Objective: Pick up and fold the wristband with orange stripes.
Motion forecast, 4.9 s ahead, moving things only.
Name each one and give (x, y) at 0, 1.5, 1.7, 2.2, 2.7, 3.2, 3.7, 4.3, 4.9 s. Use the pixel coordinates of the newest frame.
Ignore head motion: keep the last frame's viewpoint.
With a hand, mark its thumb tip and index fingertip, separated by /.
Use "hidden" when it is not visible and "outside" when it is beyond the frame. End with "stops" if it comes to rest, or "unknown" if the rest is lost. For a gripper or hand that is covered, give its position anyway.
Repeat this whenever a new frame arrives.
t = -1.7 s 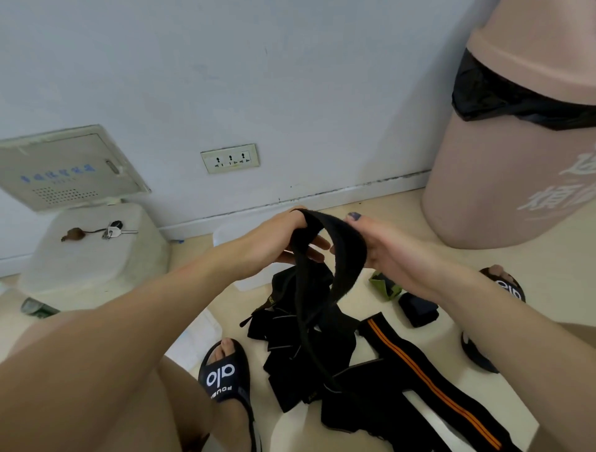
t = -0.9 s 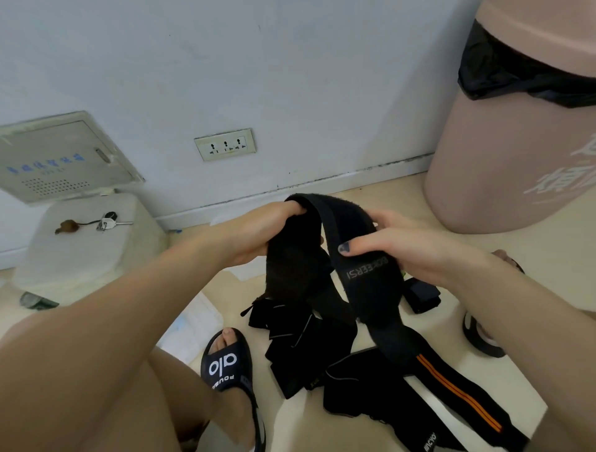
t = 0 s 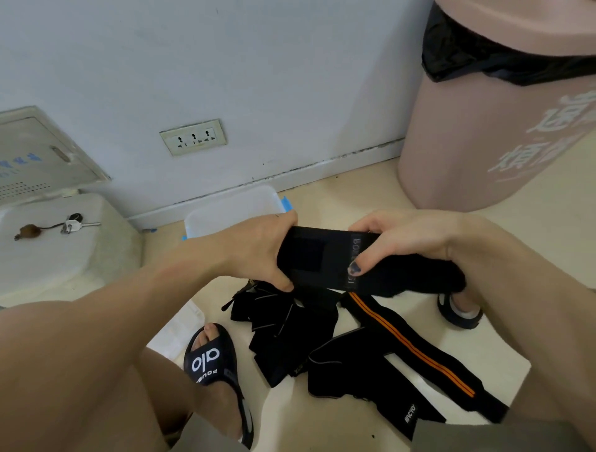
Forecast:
black wrist wrap with BOKEERSI logo: (321, 259) (323, 242) (318, 238) (299, 244) (282, 256) (258, 246) (276, 199) (306, 271) (322, 237)
black wristband with orange stripes: (414, 352) (393, 332) (411, 339) (400, 254) (357, 254) (356, 239) (396, 229) (375, 215) (341, 165)
left hand: (295, 288)/(289, 242) (328, 218)/(323, 217) (324, 210)/(314, 208) (305, 210)/(324, 204) (344, 244)/(319, 241) (291, 236)/(278, 236) (284, 174)/(286, 159) (314, 257)/(321, 260) (318, 219)/(323, 221)
right hand: (353, 275)/(345, 265) (394, 338)/(398, 334) (397, 326)/(398, 323) (379, 247)/(361, 241) (339, 249)/(323, 248) (385, 250)/(372, 236) (379, 232)/(371, 224) (359, 224)/(333, 215) (359, 180)/(353, 171)

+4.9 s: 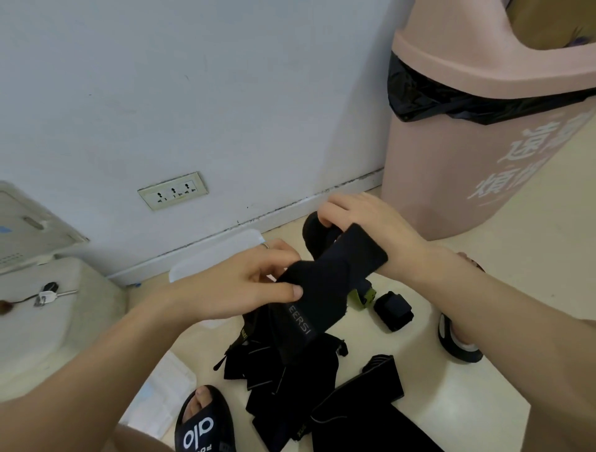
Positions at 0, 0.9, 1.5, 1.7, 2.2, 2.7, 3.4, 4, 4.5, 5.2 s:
black wrist wrap with BOKEERSI logo: (307, 308) (301, 285) (306, 278) (314, 280) (317, 290) (319, 289) (308, 279) (307, 283) (305, 283) (291, 276)
black wristband with orange stripes: (319, 233) (275, 234) (269, 266) (277, 269) (281, 261) (279, 242) (274, 227) (274, 232) (274, 234) (299, 189)
left hand: (301, 291)/(307, 287) (291, 255)/(303, 248) (289, 237)/(286, 201) (272, 217)/(272, 199) (270, 226)/(275, 207) (269, 230)/(280, 200) (266, 219)/(288, 183) (266, 195)/(291, 184) (266, 197)/(288, 186) (275, 198)/(282, 178)
right hand: (341, 235)/(334, 227) (340, 237)/(319, 220) (323, 204)/(307, 215) (325, 205)/(311, 214) (322, 218)/(309, 230) (323, 217)/(306, 227) (300, 202)/(299, 228) (300, 205)/(287, 224) (300, 208)/(285, 225) (288, 212)/(290, 236)

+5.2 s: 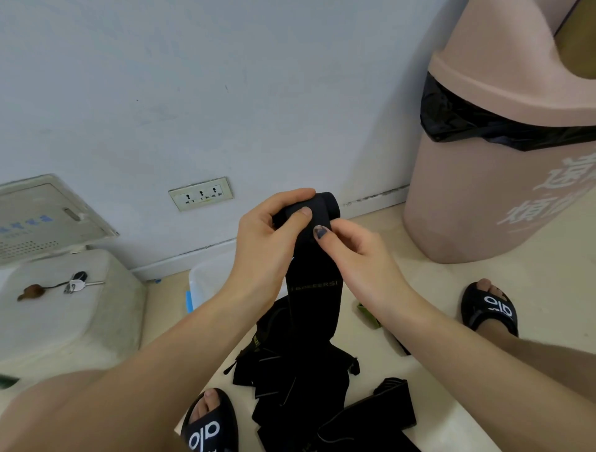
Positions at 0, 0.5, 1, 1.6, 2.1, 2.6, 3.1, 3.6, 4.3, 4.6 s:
black wrist wrap with BOKEERSI logo: (315, 291) (312, 289) (310, 289) (305, 292) (300, 291) (304, 285) (327, 278) (321, 269) (334, 286) (332, 283)
black wristband with orange stripes: (330, 205) (324, 205) (320, 206) (271, 319) (267, 320) hidden hidden hidden (302, 298) (303, 306)
left hand: (305, 212)/(314, 193) (293, 202)/(302, 183) (286, 198)/(296, 180) (300, 207)/(288, 174) (308, 213)/(288, 177) (291, 213)/(285, 187) (312, 249)/(306, 206) (300, 221)/(293, 214) (325, 241)/(335, 236) (316, 229)/(322, 229)
right hand: (317, 226)/(317, 250) (309, 247)/(309, 241) (308, 249)/(313, 223) (311, 247)/(308, 241) (313, 241)/(307, 252) (321, 232)/(311, 257) (350, 201)/(330, 215) (325, 221)/(321, 217) (350, 217)/(354, 194) (340, 225)/(339, 202)

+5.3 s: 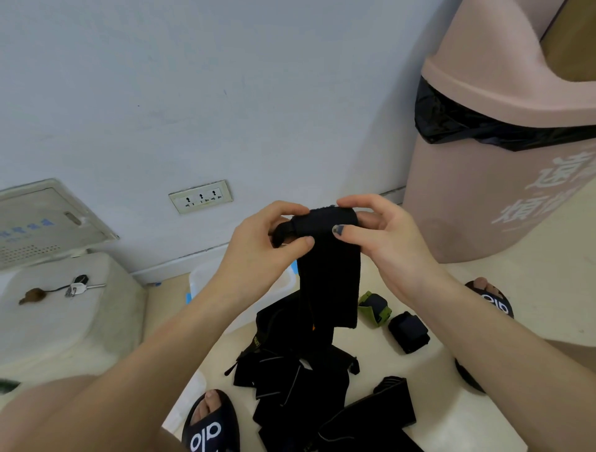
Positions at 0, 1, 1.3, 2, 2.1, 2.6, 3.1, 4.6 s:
black wrist wrap with BOKEERSI logo: (329, 266) (320, 262) (322, 270) (341, 258) (341, 258) (340, 262) stops
black wristband with orange stripes: (307, 322) (302, 353) (309, 360) (322, 349) (324, 353) (312, 359) stops
left hand: (309, 241)/(310, 215) (304, 205)/(305, 234) (306, 209)/(313, 229) (304, 208)/(307, 214) (302, 212)/(300, 209) (309, 224)/(306, 211) (321, 230)/(320, 219) (295, 210)/(312, 213)
right hand: (337, 230)/(338, 205) (335, 208)/(329, 219) (334, 214)/(326, 219) (349, 204)/(339, 209) (350, 203)/(338, 208) (353, 204)/(336, 209) (356, 206)/(336, 210) (352, 207)/(331, 210)

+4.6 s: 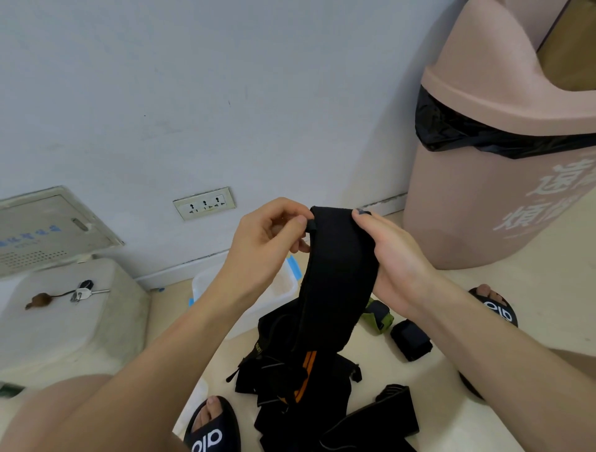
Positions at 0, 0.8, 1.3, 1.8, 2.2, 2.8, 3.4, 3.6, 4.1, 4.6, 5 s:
black wrist wrap with BOKEERSI logo: (339, 272) (334, 276) (334, 276) (332, 276) (332, 276) (327, 276) (331, 276) (327, 274) (328, 279) (326, 273) (339, 280)
black wristband with orange stripes: (307, 365) (307, 366) (307, 367) (305, 373) (309, 368) (312, 361) (311, 366) (309, 356) (309, 377) (303, 351) (350, 371)
left hand: (295, 218)/(312, 221) (305, 226)/(307, 237) (304, 226)/(298, 221) (312, 225)/(330, 218) (313, 229)/(332, 219) (306, 234)/(321, 221) (312, 234)/(325, 228) (310, 230)/(325, 224) (310, 234)/(328, 224) (318, 226)/(320, 223) (313, 227)/(321, 218)
right hand: (352, 215)/(331, 217) (346, 218)/(329, 223) (344, 218)/(329, 222) (343, 222)/(328, 222) (342, 222)/(330, 225) (332, 228)/(324, 231) (335, 223)/(330, 227) (333, 216)/(323, 221) (331, 224)/(326, 227) (332, 217)/(326, 221) (332, 223)/(329, 221)

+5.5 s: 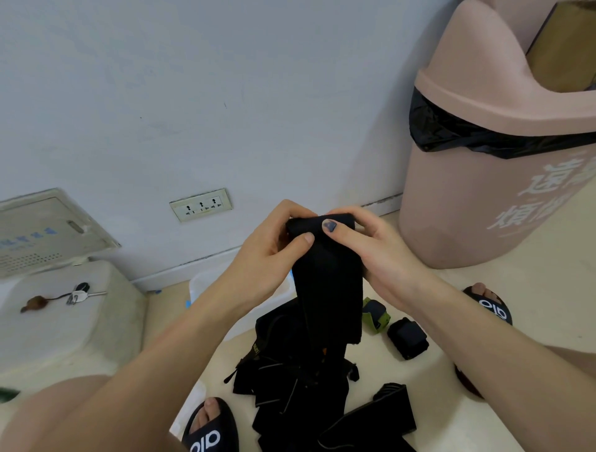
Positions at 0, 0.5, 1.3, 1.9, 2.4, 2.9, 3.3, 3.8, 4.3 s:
black wrist wrap with BOKEERSI logo: (329, 275) (327, 272) (319, 275) (319, 270) (312, 260) (319, 258) (326, 258) (330, 263) (326, 260)
black wristband with orange stripes: (323, 354) (337, 354) (306, 350) (277, 352) (282, 350) (314, 342) (323, 337) (326, 342) (323, 334)
left hand: (308, 235)/(318, 228) (305, 235)/(318, 211) (309, 237)/(317, 222) (309, 230)/(313, 217) (295, 217)/(299, 208) (308, 216)/(311, 204) (310, 218)/(315, 205) (319, 231)/(321, 211) (313, 210)/(320, 210)
right hand: (326, 223)/(320, 222) (326, 222)/(319, 219) (326, 219)/(315, 221) (325, 216)/(318, 223) (378, 186)/(361, 191) (384, 180)/(361, 190) (339, 209)/(320, 218) (340, 208)/(328, 211) (334, 220)/(330, 207)

